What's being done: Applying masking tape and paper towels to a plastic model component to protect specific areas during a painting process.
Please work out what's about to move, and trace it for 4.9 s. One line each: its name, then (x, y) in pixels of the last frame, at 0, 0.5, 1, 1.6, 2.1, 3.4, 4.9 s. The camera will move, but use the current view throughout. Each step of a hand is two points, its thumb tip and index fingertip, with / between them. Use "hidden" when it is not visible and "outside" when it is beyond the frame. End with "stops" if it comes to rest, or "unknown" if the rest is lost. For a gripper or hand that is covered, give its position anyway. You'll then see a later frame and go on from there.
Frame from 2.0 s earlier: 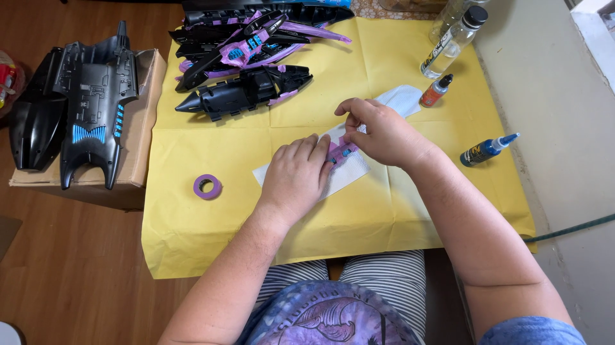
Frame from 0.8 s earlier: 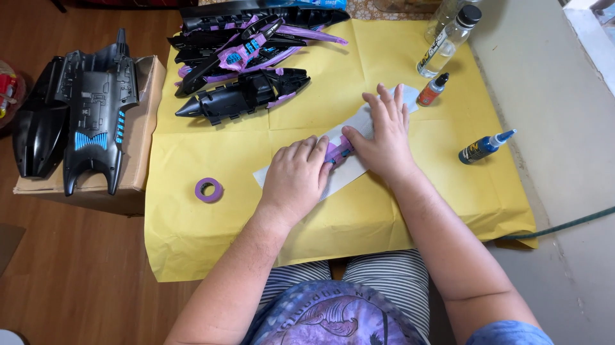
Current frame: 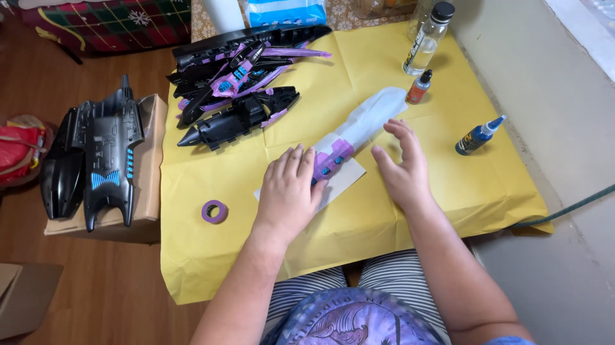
purple masking tape roll: (214, 212) (222, 210) (248, 228) (299, 247) (299, 243) (221, 215) (214, 213)
left hand: (325, 180)/(311, 150) (220, 210)/(226, 202) (249, 238)/(243, 238) (305, 260)/(297, 254) (306, 254)/(301, 248) (236, 217)/(217, 218) (260, 200)/(262, 208)
right hand: (374, 148)/(385, 126) (391, 169)/(391, 152) (342, 215)/(339, 208) (318, 244)/(316, 249) (316, 248)/(316, 236) (332, 204)/(321, 210) (285, 186)/(269, 171)

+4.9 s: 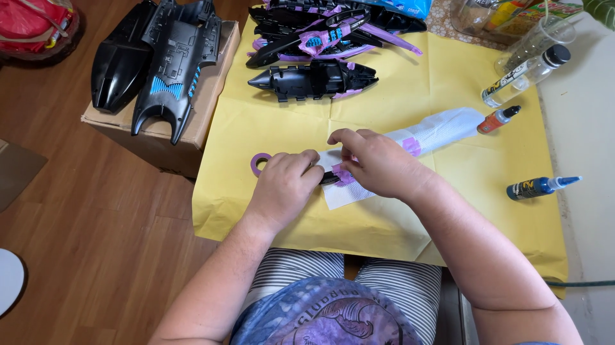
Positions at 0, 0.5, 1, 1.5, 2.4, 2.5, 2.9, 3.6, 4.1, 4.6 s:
model part wrapped in purple tape and paper towel: (399, 149) (398, 149) (387, 152) (380, 153) (401, 151) (399, 151) (399, 149) (396, 128) (394, 142) (395, 155)
left hand: (316, 167)/(314, 176) (317, 167)/(314, 176) (311, 171)/(318, 172) (336, 173)/(339, 162) (355, 180)/(359, 145) (355, 180)/(359, 144) (355, 182)/(361, 142) (356, 163)/(356, 128) (347, 179)/(354, 141) (337, 181)/(358, 147)
right hand: (344, 163)/(332, 142) (339, 168)/(335, 150) (368, 157)/(377, 134) (353, 156)/(368, 136) (461, 186)/(467, 173) (464, 185)/(469, 174) (460, 188)/(466, 177) (407, 189)/(404, 178) (407, 177)/(401, 175) (406, 176)/(407, 174)

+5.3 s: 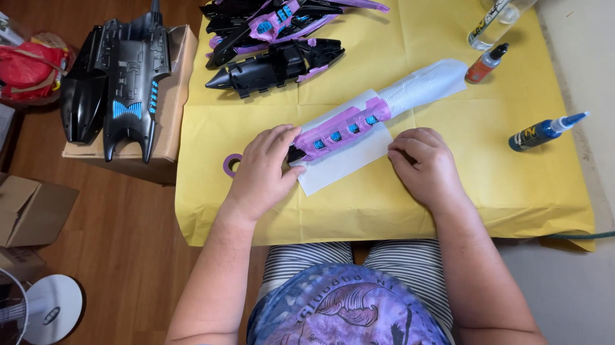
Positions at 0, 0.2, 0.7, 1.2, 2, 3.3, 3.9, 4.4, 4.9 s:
purple masking tape roll: (233, 165) (233, 165) (233, 165) (233, 165) (233, 165) (233, 165) (237, 164) (240, 166) (245, 167)
left hand: (302, 169)/(300, 128) (302, 167)/(300, 129) (262, 164)/(256, 152) (313, 161)/(304, 134) (318, 147)/(312, 120) (333, 159)/(319, 126) (230, 172)/(227, 167) (247, 175)/(241, 171) (249, 176)/(244, 172)
right hand: (393, 150)/(393, 147) (394, 150)/(394, 147) (394, 150)/(394, 148) (394, 150)/(396, 146) (393, 151)/(395, 145) (397, 146)/(399, 142) (400, 145)/(402, 144) stops

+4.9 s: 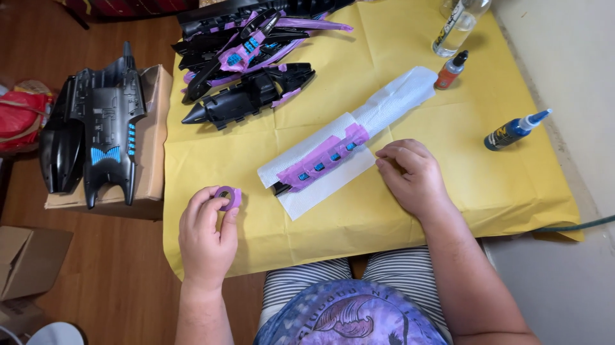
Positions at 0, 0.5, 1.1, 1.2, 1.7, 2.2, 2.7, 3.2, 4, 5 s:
purple masking tape roll: (227, 198) (222, 186) (295, 225) (296, 231) (280, 231) (277, 248) (212, 203) stops
short strip of purple tape: hidden hidden hidden hidden hidden (297, 254) (303, 226) (297, 223) (288, 188) (286, 183)
left hand: (231, 207)/(226, 203) (226, 197)/(221, 193) (298, 238)/(294, 234) (299, 240)/(291, 236) (290, 235)/(276, 243) (280, 239)/(271, 246) (280, 227)/(267, 213) (294, 219)/(290, 228) (278, 181)/(273, 189) (277, 179)/(273, 187)
right hand: (381, 159)/(380, 156) (382, 159)/(381, 157) (311, 229)/(315, 226) (315, 233)/(318, 232) (339, 216)/(334, 202) (300, 258)/(305, 256) (308, 228)/(302, 225) (303, 222)/(300, 194) (305, 198)/(305, 194) (295, 210)/(294, 192)

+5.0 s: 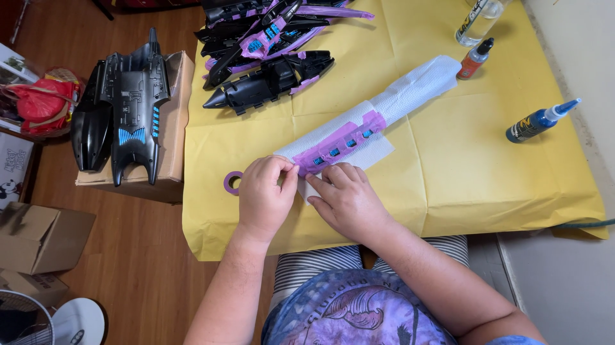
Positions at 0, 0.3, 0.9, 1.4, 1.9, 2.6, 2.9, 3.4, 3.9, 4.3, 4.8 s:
left hand: (294, 165)/(289, 172) (295, 165)/(289, 171) (290, 162)/(286, 168) (286, 159)/(277, 162) (290, 152)/(286, 149) (294, 161)/(293, 157) (305, 175)/(288, 147) (301, 177)/(290, 145) (310, 176)/(290, 138) (308, 176)/(287, 144) (319, 177)/(302, 136)
right hand: (310, 196)/(310, 179) (313, 187)/(313, 173) (304, 169)/(300, 142) (306, 169)/(301, 144) (306, 170)/(300, 143) (305, 169)/(299, 142) (313, 167)/(299, 139) (318, 162)/(301, 138) (391, 149)/(386, 127) (435, 160)/(435, 140) (433, 160)/(436, 139)

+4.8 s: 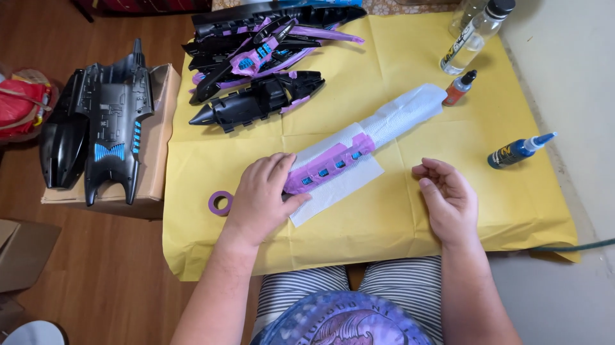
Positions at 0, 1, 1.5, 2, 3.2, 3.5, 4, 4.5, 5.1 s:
model part wrapped in purple tape and paper towel: (354, 149) (355, 142) (354, 143) (353, 142) (347, 135) (353, 146) (350, 147) (351, 145) (365, 145)
left hand: (310, 197)/(293, 156) (298, 200)/(289, 160) (293, 194)/(289, 169) (290, 192)/(288, 165) (291, 182)/(289, 167) (296, 195)/(293, 171) (297, 197)/(289, 169) (316, 199)/(297, 167) (335, 202)/(314, 166)

